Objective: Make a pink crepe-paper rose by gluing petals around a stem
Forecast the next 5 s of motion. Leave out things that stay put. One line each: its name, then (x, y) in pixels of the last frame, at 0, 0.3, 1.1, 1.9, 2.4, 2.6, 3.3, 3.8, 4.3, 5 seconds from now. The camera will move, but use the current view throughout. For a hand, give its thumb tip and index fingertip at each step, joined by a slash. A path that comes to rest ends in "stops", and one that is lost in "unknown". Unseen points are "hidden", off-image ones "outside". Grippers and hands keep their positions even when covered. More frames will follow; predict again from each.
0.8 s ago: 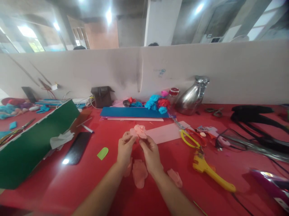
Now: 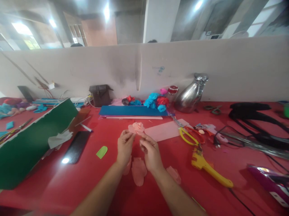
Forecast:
pink crepe-paper rose: (137, 129) (136, 129) (138, 131) (137, 129) (139, 128) (136, 127) (137, 127) (142, 128) (146, 131) (147, 132)
yellow hot glue gun: (206, 167) (206, 167) (206, 167) (206, 167) (206, 167) (206, 167) (205, 165) (198, 157) (163, 157) (159, 155)
left hand: (136, 133)/(136, 138) (135, 133)/(135, 138) (137, 136)/(138, 134) (137, 137)/(136, 139) (140, 137)/(141, 135) (135, 133)/(136, 134) (136, 133)/(135, 132) (141, 137)/(141, 134) (144, 142)/(146, 138) (145, 142)/(146, 138)
right hand: (141, 140)/(139, 136) (142, 141)/(140, 135) (139, 140)/(135, 137) (138, 141)/(135, 141) (139, 139)/(136, 140) (138, 143)/(134, 138) (219, 176)/(212, 163) (196, 165)/(197, 155) (164, 163)/(161, 158) (162, 160)/(160, 157)

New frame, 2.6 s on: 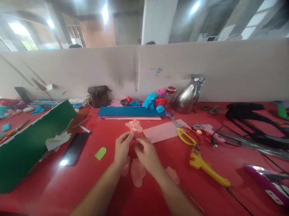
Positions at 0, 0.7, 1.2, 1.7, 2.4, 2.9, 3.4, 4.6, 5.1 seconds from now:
pink crepe-paper rose: (134, 127) (135, 127) (141, 129) (145, 132) (145, 132) (145, 132) (145, 132) (141, 129) (142, 128)
yellow hot glue gun: (204, 166) (202, 165) (195, 157) (161, 157) (157, 155) (158, 154) (156, 155) hidden (205, 166)
left hand: (134, 134)/(135, 134) (135, 134)/(134, 132) (139, 138)/(140, 135) (143, 142)/(144, 138) (143, 142)/(145, 138) (142, 142)/(144, 138) (142, 142)/(144, 137) (139, 139)/(140, 136) (139, 139)/(140, 135)
right hand: (136, 144)/(133, 139) (216, 175)/(210, 162) (193, 164)/(194, 154) (162, 163)/(159, 158) (160, 161)/(159, 158) stops

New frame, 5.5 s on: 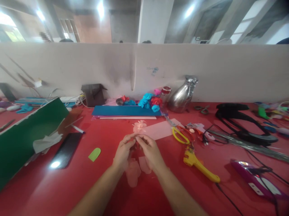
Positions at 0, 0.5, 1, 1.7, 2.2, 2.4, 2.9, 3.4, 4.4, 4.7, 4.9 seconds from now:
pink crepe-paper rose: (139, 128) (139, 130) (135, 132) (134, 133) (136, 132) (136, 134) (136, 138) (138, 133) (135, 134) stops
left hand: (136, 140)/(137, 135) (135, 140)/(137, 138) (135, 138)/(134, 138) (135, 139)/(133, 138) (133, 142)/(134, 140) (131, 142)/(133, 139) (134, 146)/(136, 147) (133, 143)/(135, 147) (134, 141)/(133, 140) (136, 140)/(136, 139) (138, 140)/(139, 141)
right hand: (137, 137)/(136, 140) (139, 141)/(137, 144) (136, 143)/(136, 146) (135, 144)/(133, 145) (136, 144)/(134, 145) (137, 145)/(133, 146) (137, 149)/(133, 147) (138, 144)/(136, 146) (137, 146)/(134, 146) (137, 145)/(134, 145) (138, 144)/(135, 144)

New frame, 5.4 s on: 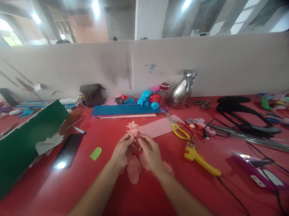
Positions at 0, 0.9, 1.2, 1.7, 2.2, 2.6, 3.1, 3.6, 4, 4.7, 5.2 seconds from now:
pink crepe-paper rose: (133, 129) (133, 144) (135, 147) (137, 149) (134, 144) (130, 127) (131, 127) (131, 126) (133, 127) (137, 130) (137, 130)
yellow hot glue gun: (198, 159) (198, 159) (198, 159) (198, 159) (198, 159) (198, 159) (198, 159) (197, 158) (190, 151) (160, 151) (158, 150)
left hand: (135, 135)/(134, 137) (136, 144)/(131, 146) (138, 149)/(133, 149) (138, 149)/(136, 151) (136, 143)/(134, 144) (131, 133)/(130, 136) (131, 134)/(128, 135) (131, 134)/(129, 134) (132, 134)/(130, 136) (137, 137)/(135, 137) (136, 137)/(135, 137)
right hand: (140, 138)/(137, 136) (145, 143)/(141, 142) (148, 141)/(143, 145) (149, 141)/(142, 143) (149, 139)/(143, 141) (144, 136)/(141, 140) (147, 139)/(143, 144) (207, 167)/(204, 158) (184, 156)/(184, 151) (156, 158)/(157, 157) (155, 158)/(158, 159)

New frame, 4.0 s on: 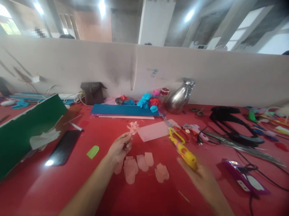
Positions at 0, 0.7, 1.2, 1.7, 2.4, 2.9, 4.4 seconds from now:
pink crepe-paper rose: (133, 128) (137, 131) (137, 131) (138, 131) (135, 130) (134, 129) (139, 130)
yellow hot glue gun: (186, 154) (158, 153) (157, 152) (157, 152) (187, 162) (192, 169) (192, 169)
left hand: (132, 135)/(129, 136) (136, 138)/(134, 138) (136, 138)/(134, 138) (136, 138)/(134, 139) (134, 137)/(132, 138) (133, 135)/(131, 137) (138, 136)/(136, 137)
right hand: (180, 159)/(179, 154) (154, 159)/(154, 158) (153, 159)/(155, 160) (153, 158)/(157, 160) (190, 166)/(189, 161) (138, 137)/(137, 138) (140, 135)/(142, 134)

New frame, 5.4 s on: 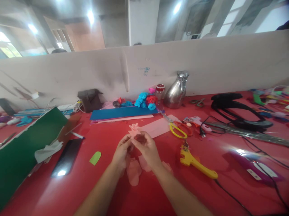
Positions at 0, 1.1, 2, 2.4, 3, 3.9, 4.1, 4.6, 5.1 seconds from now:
pink crepe-paper rose: (135, 130) (129, 137) (126, 133) (135, 127) (134, 129) (133, 129) (134, 129) (134, 128) (131, 126)
left hand: (134, 138)/(133, 137) (134, 139)/(133, 138) (128, 137)/(127, 134) (138, 135)/(136, 135) (136, 136)/(136, 135) (137, 136)/(135, 138) (136, 136)/(135, 137) (137, 137)/(136, 137) (132, 133)/(132, 133)
right hand: (135, 140)/(137, 135) (141, 139)/(141, 141) (141, 137)/(141, 139) (138, 140)/(136, 137) (137, 140)/(135, 140) (136, 141)/(134, 140) (137, 141)/(135, 140) (137, 140)/(135, 139) (151, 151)/(146, 144)

